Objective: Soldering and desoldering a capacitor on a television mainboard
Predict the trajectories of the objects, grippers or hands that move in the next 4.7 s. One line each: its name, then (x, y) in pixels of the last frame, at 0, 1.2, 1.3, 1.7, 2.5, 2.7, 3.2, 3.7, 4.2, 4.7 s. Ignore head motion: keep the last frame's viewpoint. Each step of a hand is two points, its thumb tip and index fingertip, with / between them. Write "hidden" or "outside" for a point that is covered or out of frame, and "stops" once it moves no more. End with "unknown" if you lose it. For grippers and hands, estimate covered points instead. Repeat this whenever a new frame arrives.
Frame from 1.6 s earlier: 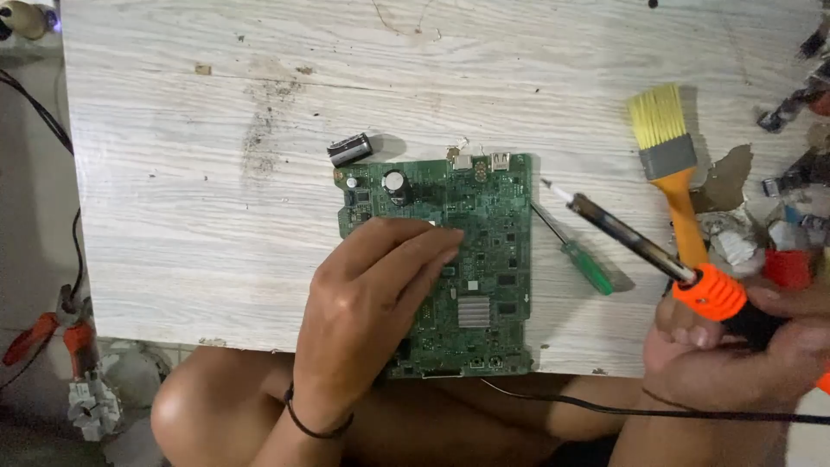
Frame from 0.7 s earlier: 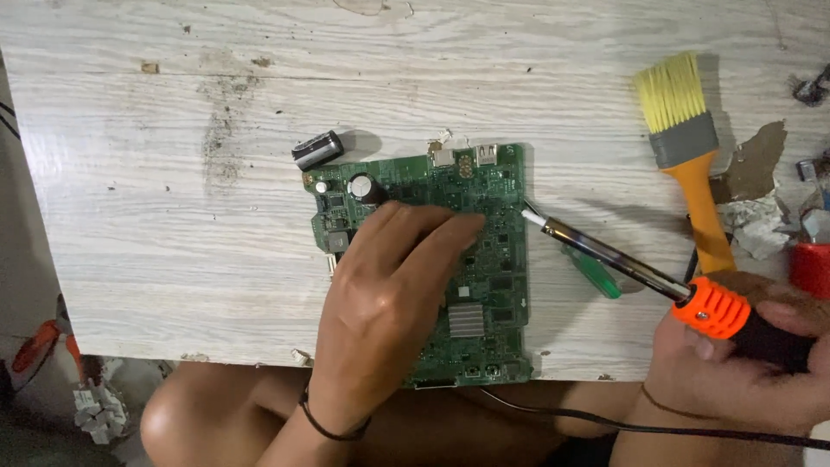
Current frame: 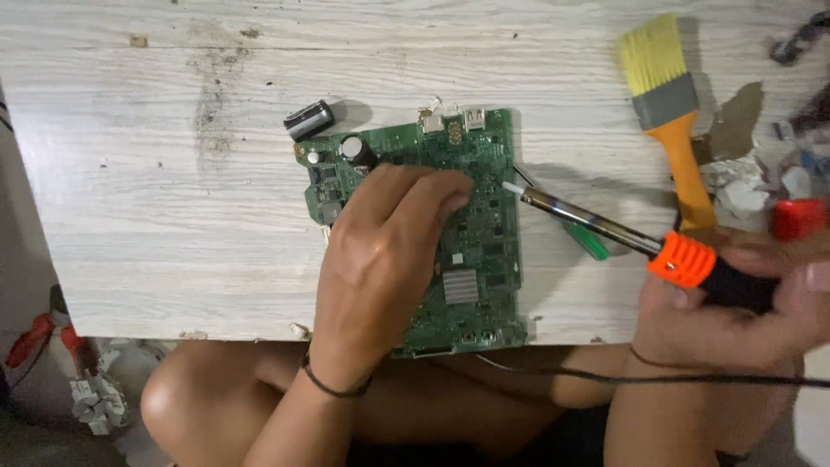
orange and black soldering iron: (682, 261) (552, 199) (556, 207) (579, 257) (585, 271) (587, 274) (584, 275) (583, 268) (588, 275) (583, 271)
left hand: (457, 199)/(464, 184) (438, 186)/(439, 181) (439, 185)/(439, 179) (434, 205)/(437, 184) (436, 216)/(447, 195) stops
right hand: (726, 245)/(803, 267) (603, 187)/(591, 198) (612, 194)/(610, 187) (651, 250)/(627, 265) (633, 263)/(643, 264) (655, 267)/(648, 272) (655, 264)/(635, 283) (639, 262)/(640, 261) (655, 270)/(639, 290) (649, 262)/(630, 281)

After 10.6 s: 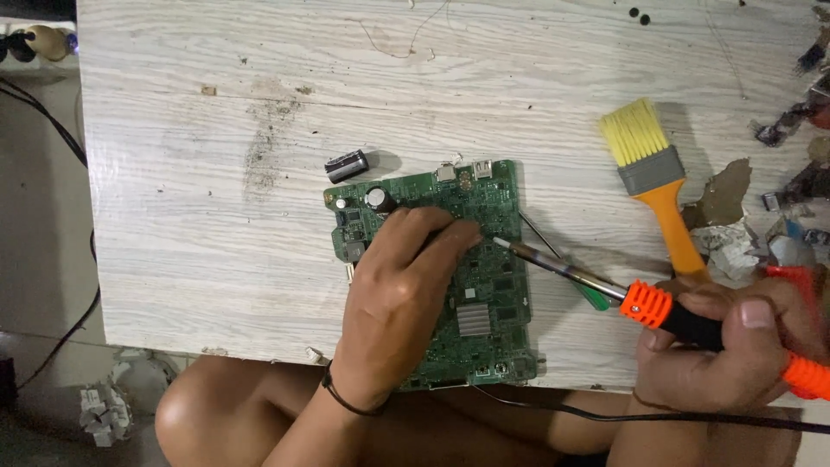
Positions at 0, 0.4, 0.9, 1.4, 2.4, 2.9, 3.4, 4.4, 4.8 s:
right hand: (757, 313)/(716, 328) (747, 309)/(717, 321) (757, 308)/(716, 322) (736, 303)/(714, 318) (725, 308)/(729, 306) (711, 289)/(731, 304) (708, 286)/(735, 297) (721, 294)/(735, 303) (701, 281)/(741, 295)

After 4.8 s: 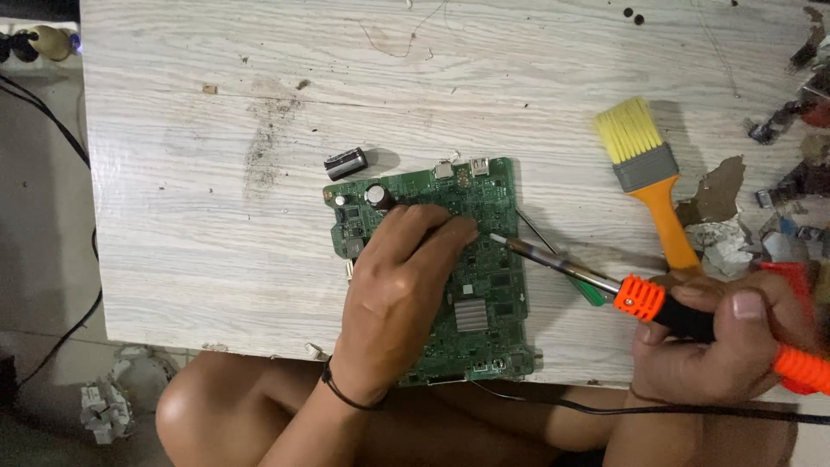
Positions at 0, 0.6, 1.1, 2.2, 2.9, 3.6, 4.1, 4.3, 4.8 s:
right hand: (698, 278)/(737, 291) (750, 301)/(709, 318) (741, 301)/(701, 318) (701, 286)/(725, 289) (753, 305)/(716, 309) (747, 296)/(705, 309) (701, 282)/(731, 289) (716, 285)/(723, 294) (750, 300)/(720, 309)

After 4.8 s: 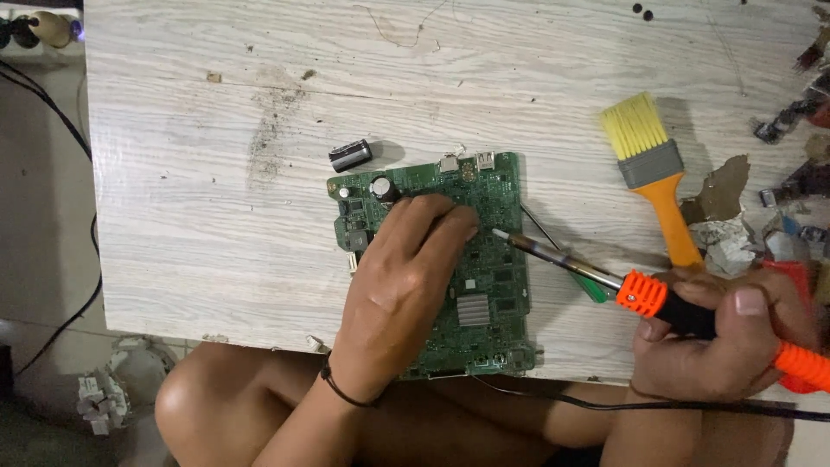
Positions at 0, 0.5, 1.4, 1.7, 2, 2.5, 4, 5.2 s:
right hand: (750, 303)/(720, 312) (738, 288)/(706, 318) (744, 297)/(711, 310) (749, 299)/(713, 304) (753, 304)/(735, 287) (747, 297)/(708, 310) (755, 299)/(719, 310) (712, 279)/(726, 292)

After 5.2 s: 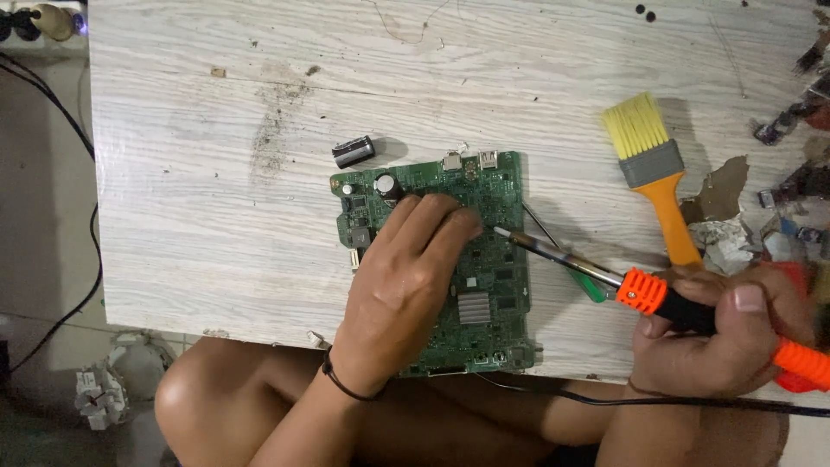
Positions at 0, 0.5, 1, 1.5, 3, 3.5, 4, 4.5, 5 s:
left hand: (464, 245)/(480, 221) (465, 246)/(478, 218) (471, 238)/(475, 219) stops
right hand: (712, 279)/(727, 292) (747, 299)/(705, 313) (751, 304)/(723, 293) (742, 297)/(707, 310) (751, 299)/(718, 306) (749, 302)/(716, 302) (748, 302)/(713, 306) (759, 301)/(724, 311) (750, 300)/(714, 312)

